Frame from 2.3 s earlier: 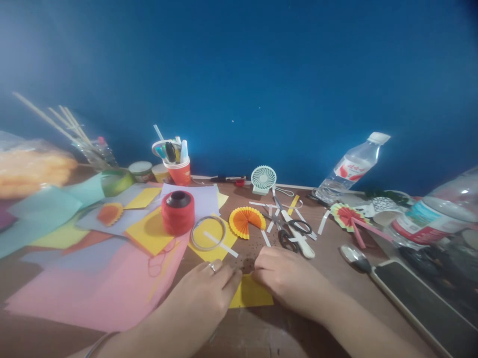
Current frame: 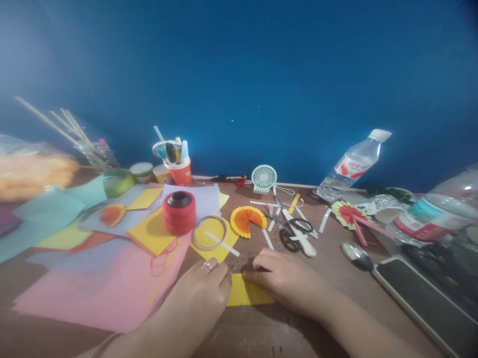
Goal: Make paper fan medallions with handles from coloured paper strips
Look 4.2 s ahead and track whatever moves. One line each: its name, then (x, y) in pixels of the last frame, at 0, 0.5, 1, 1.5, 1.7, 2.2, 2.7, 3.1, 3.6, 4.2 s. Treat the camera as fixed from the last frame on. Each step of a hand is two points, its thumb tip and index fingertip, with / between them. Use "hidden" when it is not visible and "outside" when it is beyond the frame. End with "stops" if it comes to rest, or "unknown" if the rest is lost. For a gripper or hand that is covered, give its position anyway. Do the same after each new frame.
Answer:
right hand: (255, 279)/(248, 276) (255, 279)/(253, 278) (275, 274)/(266, 280) (273, 273)/(267, 277) (267, 275)/(265, 283) (267, 276)/(269, 281) (267, 275)/(266, 280) (269, 276)/(268, 283) (268, 276)/(262, 281) (260, 272)/(259, 275)

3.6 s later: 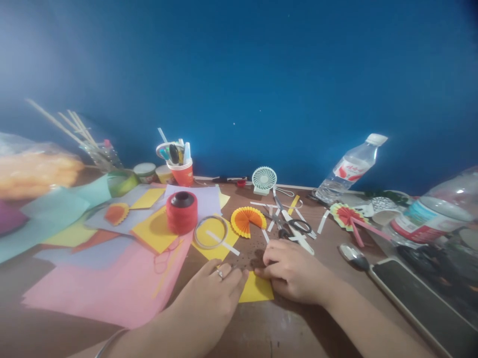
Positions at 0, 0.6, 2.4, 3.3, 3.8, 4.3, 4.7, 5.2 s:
yellow paper rolled into a handle: (251, 287) (244, 288) (243, 290) (243, 292) (244, 293) (243, 288) stops
left hand: (225, 299)/(244, 278) (230, 275)/(230, 282) (221, 276)/(220, 286) (212, 284)/(223, 287) (213, 295)/(225, 296) (226, 274)/(224, 283) (223, 274)/(229, 281) (223, 277)/(230, 281)
right hand: (267, 274)/(262, 279) (259, 271)/(259, 274) (260, 274)/(265, 281) (257, 285)/(258, 294) (267, 293)/(275, 300) (260, 280)/(264, 284) (263, 274)/(260, 281) (257, 281)/(255, 281)

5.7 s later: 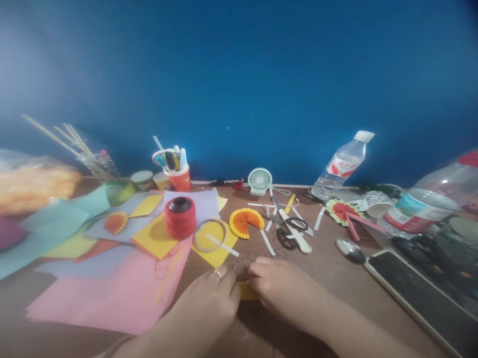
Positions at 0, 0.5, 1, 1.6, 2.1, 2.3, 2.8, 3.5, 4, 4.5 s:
yellow paper rolled into a handle: (246, 291) (243, 288) (243, 284) (242, 276) (243, 276) (258, 260) (242, 278) stops
left hand: (216, 295)/(226, 302) (223, 285)/(229, 291) (236, 280)/(239, 287) (235, 269)/(234, 279) (235, 267)/(234, 276) (225, 256)/(221, 272) (231, 271)/(236, 279) (216, 284)/(228, 284) (214, 296)/(220, 295) (226, 275)/(229, 280)
right hand: (258, 292)/(262, 297) (255, 280)/(253, 287) (255, 278)/(253, 282) (259, 266)/(259, 272) (253, 266)/(252, 273) (266, 251)/(267, 259) (254, 270)/(252, 278) (258, 274)/(262, 283) (266, 274)/(275, 285) (261, 271)/(261, 280)

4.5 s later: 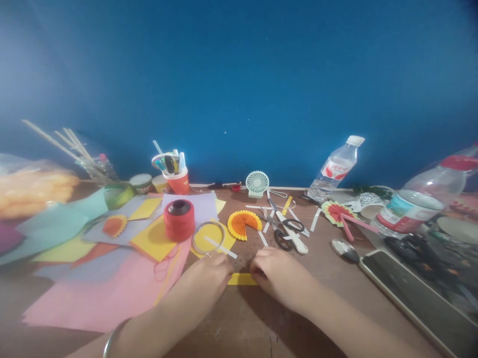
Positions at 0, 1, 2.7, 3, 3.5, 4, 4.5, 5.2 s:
yellow paper rolled into a handle: (242, 279) (241, 280) (239, 283) (242, 281) (242, 252) (251, 258) (246, 261) (254, 269)
left hand: (225, 277)/(228, 281) (215, 299)/(214, 306) unknown
right hand: (259, 272)/(259, 281) (262, 279)/(268, 288) (262, 290)/(267, 296) (258, 278)/(260, 284) (247, 264)/(253, 256) (254, 253)/(255, 266) (249, 258)/(251, 266) (261, 242)/(260, 258)

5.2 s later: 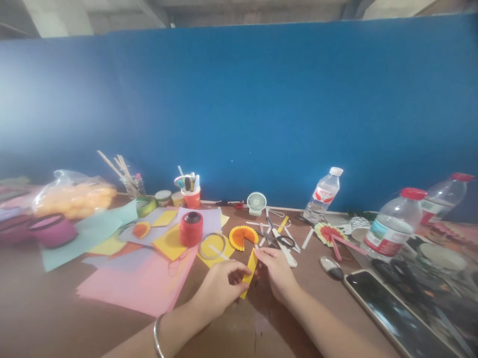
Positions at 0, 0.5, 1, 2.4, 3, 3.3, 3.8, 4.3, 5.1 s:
yellow paper rolled into a handle: (249, 272) (247, 292) stops
thin roll of double-sided tape: (212, 247) (212, 247) (214, 244) (235, 244) (234, 249) (234, 250) (229, 254) (229, 253) (218, 253)
piece of double-sided tape: hidden hidden hidden hidden hidden (251, 249) (240, 251) (248, 248) (264, 243)
left hand: (246, 286)/(251, 278) (243, 291)/(252, 287) (222, 257)/(223, 264) (237, 266)/(237, 268) (231, 267)/(236, 271) (232, 259)/(234, 276) (230, 259)/(228, 274) (232, 266)/(237, 274) unknown
right hand: (254, 248)/(253, 263) (253, 264)/(252, 267) (252, 261)/(248, 260) (252, 257)/(250, 244) (255, 255)/(258, 259) (263, 241)/(268, 242) (274, 238)/(281, 222) (245, 266)/(238, 263) (264, 246)/(261, 246)

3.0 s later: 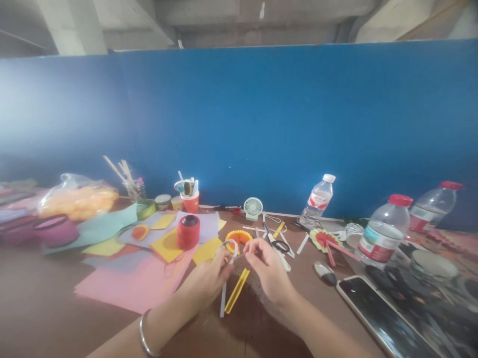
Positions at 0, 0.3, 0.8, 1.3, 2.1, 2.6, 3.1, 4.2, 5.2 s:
yellow paper rolled into a handle: (238, 290) (238, 290) (238, 290) (238, 290) (238, 290) (238, 292) (253, 295) (241, 291) (240, 292)
thin roll of double-sided tape: (229, 253) (229, 253) (224, 257) (225, 256) (214, 257) (208, 257) stops
piece of double-sided tape: hidden (244, 252) (234, 254) (242, 251) (257, 246) (264, 255) (255, 251) hidden hidden
right hand: (247, 257)/(250, 261) (256, 243)/(261, 245) (267, 241)/(274, 226) (239, 268)/(232, 265) (257, 248)/(254, 249) (262, 240)/(263, 238) (255, 246)/(256, 251) (246, 287)/(246, 293) (244, 285)/(243, 292)

